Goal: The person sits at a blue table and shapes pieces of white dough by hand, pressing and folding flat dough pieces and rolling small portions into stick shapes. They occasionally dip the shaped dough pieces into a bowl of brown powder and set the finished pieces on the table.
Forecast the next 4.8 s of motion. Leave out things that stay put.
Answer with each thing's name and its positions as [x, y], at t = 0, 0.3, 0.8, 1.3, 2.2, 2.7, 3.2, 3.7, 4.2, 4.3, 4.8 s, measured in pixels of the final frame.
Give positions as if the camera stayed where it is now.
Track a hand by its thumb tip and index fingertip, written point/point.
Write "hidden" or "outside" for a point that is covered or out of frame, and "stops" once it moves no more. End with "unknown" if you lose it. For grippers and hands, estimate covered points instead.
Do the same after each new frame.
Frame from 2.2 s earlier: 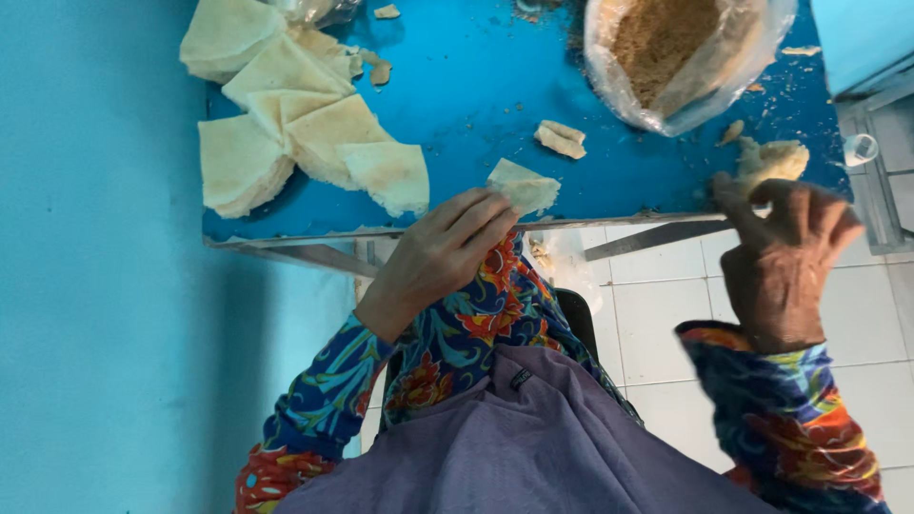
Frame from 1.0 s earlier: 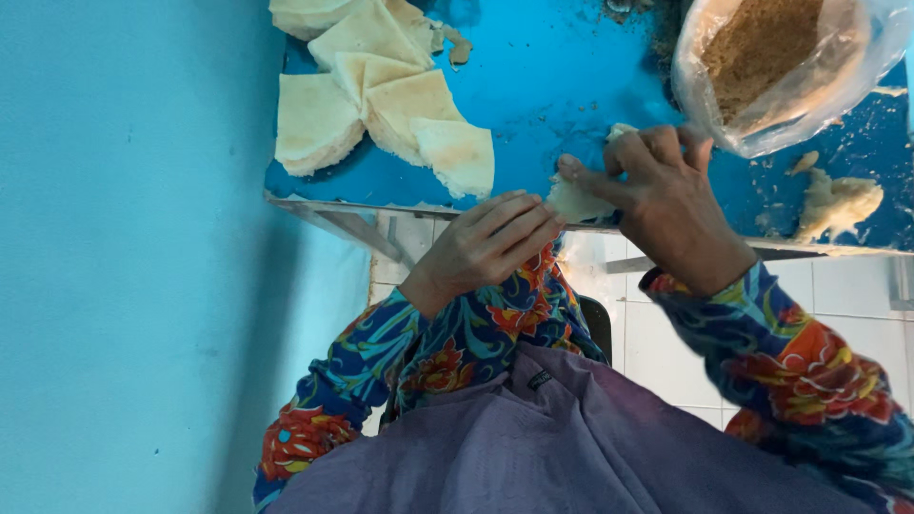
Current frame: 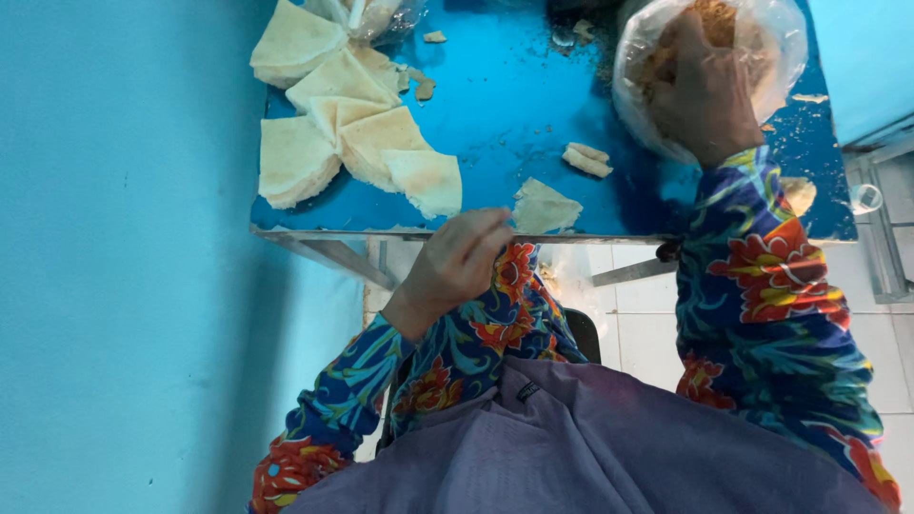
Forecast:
left hand: [503, 240]/[506, 226] [519, 233]/[503, 217] [524, 220]/[511, 219] [534, 221]/[521, 220] [528, 248]/[549, 206] [533, 238]/[542, 214] [533, 218]/[548, 198] [549, 223]/[528, 209] [533, 226]/[544, 206] [531, 216]/[543, 205] [536, 230]/[543, 215]
right hand: [661, 75]/[674, 46] [682, 59]/[703, 26] [540, 205]/[543, 174] [589, 199]/[592, 171] [572, 203]/[571, 161] [567, 218]/[561, 179] [565, 214]/[560, 172] [564, 211]/[563, 175] [572, 210]/[557, 166] [568, 206]/[549, 148] [575, 217]/[565, 169]

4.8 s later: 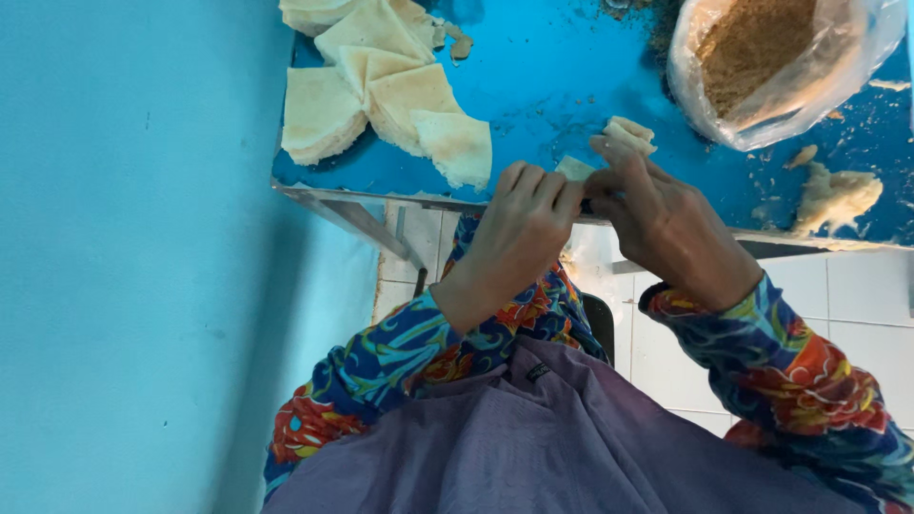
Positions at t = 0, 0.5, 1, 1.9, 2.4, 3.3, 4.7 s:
thin dough wrapper: [577, 174] [582, 179] [574, 166] [577, 174] [568, 168] [558, 169] hidden
small stack of dough wrappers: [456, 147] [456, 147] [456, 147] [456, 147] [456, 147] [466, 143] [471, 125]
left hand: [560, 207]/[569, 191] [559, 180]/[564, 181] [551, 201]/[557, 189] [548, 184]/[553, 172] [546, 204]/[543, 185] [462, 151]/[466, 110] [476, 98]/[464, 89]
right hand: [604, 196]/[600, 142] [597, 178]/[586, 115] [597, 183]/[595, 137] [600, 170]/[587, 119] [601, 187]/[586, 147] [573, 167]/[562, 114] [610, 254]/[608, 235]

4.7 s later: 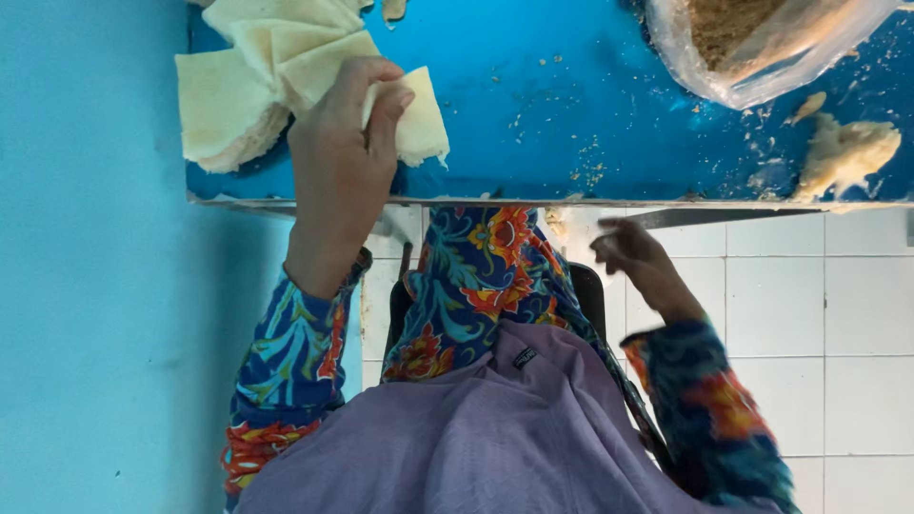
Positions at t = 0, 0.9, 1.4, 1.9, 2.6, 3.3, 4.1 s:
thin dough wrapper: hidden hidden hidden [573, 113] [559, 67] [549, 86] [556, 137]
thin dough wrapper: hidden hidden hidden [528, 139] [434, 74] stops
small stack of dough wrappers: [410, 117] [498, 112] [522, 113] [571, 108] [562, 77] [393, 60] [385, 68]
left hand: [405, 89]/[389, 78] [452, 114]/[468, 60] [478, 94]/[513, 66] [516, 110]/[523, 83] [548, 111]/[538, 74] [447, 95]/[450, 54] [528, 199]/[517, 164]
right hand: [593, 240]/[590, 215] [528, 115]/[556, 11] [527, 160]/[541, 71] [596, 101]/[601, 39] [582, 81]/outside [587, 106]/[591, 51] [876, 247]/[850, 183]

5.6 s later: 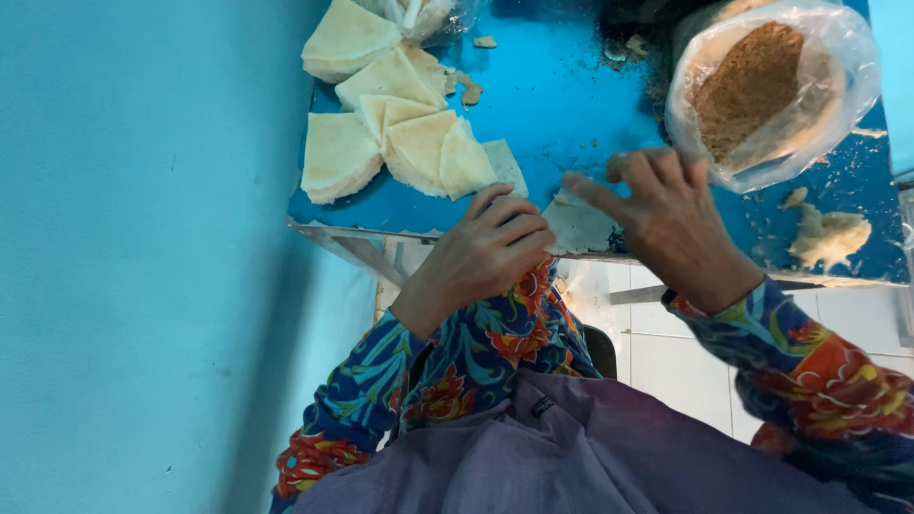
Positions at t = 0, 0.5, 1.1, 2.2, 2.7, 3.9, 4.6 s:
left hand: [544, 258]/[550, 239] [545, 265]/[548, 249] [549, 259]/[546, 246] [549, 256]/[544, 244] [549, 250]/[553, 247] [563, 226]/[576, 224] [583, 217]/[577, 213]
right hand: [615, 208]/[569, 184] [630, 196]/[608, 175] [764, 117]/[750, 94] [563, 227]/[568, 189] [625, 224]/[634, 179] [594, 227]/[592, 160] [613, 221]/[612, 144]

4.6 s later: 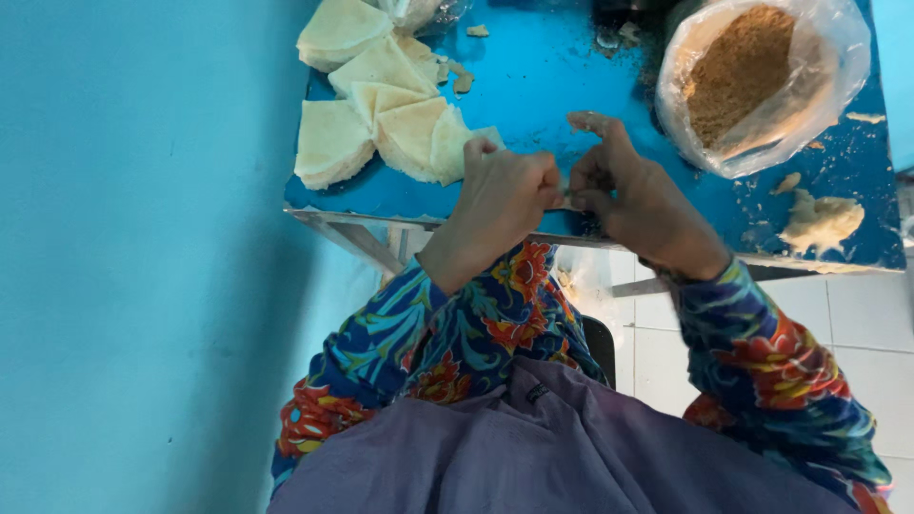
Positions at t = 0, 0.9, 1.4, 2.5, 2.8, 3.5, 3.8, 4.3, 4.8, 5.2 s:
thin dough wrapper: [566, 201] [563, 184] [556, 183] [644, 198] stops
thin dough wrapper: [488, 137] [488, 137] [488, 137] [551, 149] [578, 186] [553, 189] [554, 193] stops
small stack of dough wrappers: [450, 144] [450, 144] [450, 144] [540, 154] [570, 186] [434, 144] stops
left hand: [557, 195]/[551, 191] [535, 199]/[543, 192] [532, 217]/[529, 200] [526, 137]/[520, 133] [562, 167]/[559, 151] [525, 213]/[532, 189] [531, 240]/[546, 214] [522, 242]/[541, 220] [530, 240]/[532, 217] [527, 236]/[529, 215]
right hand: [582, 197]/[579, 122] [572, 192]/[569, 148] [593, 211]/[575, 171] [670, 192]/[694, 124] [599, 185]/[641, 99] [620, 159]/[641, 82] [613, 184]/[555, 160] [590, 189]/[562, 153] [597, 190]/[568, 158] [667, 186]/[627, 178]

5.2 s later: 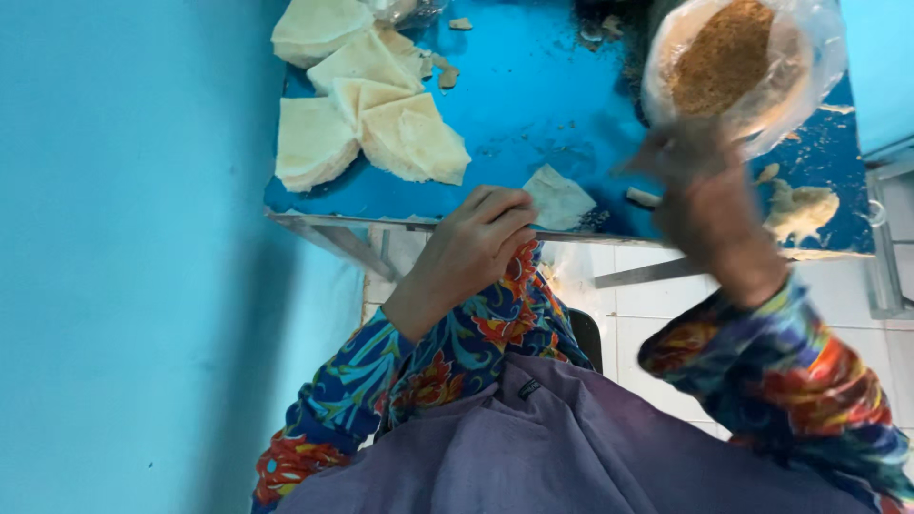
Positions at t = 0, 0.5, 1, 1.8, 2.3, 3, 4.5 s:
left hand: [530, 237]/[532, 216] [526, 225]/[525, 208] [526, 203]/[516, 194] [528, 210]/[528, 206] [528, 209]/[531, 204] [536, 229]/[553, 201] [542, 205]/[547, 193]
right hand: [667, 183]/[627, 175] [685, 80]/[693, 48] [694, 75]/[719, 30] [555, 193]/[568, 153] [598, 198]/[603, 167] [578, 195]/[588, 151] [586, 189]/[575, 147]

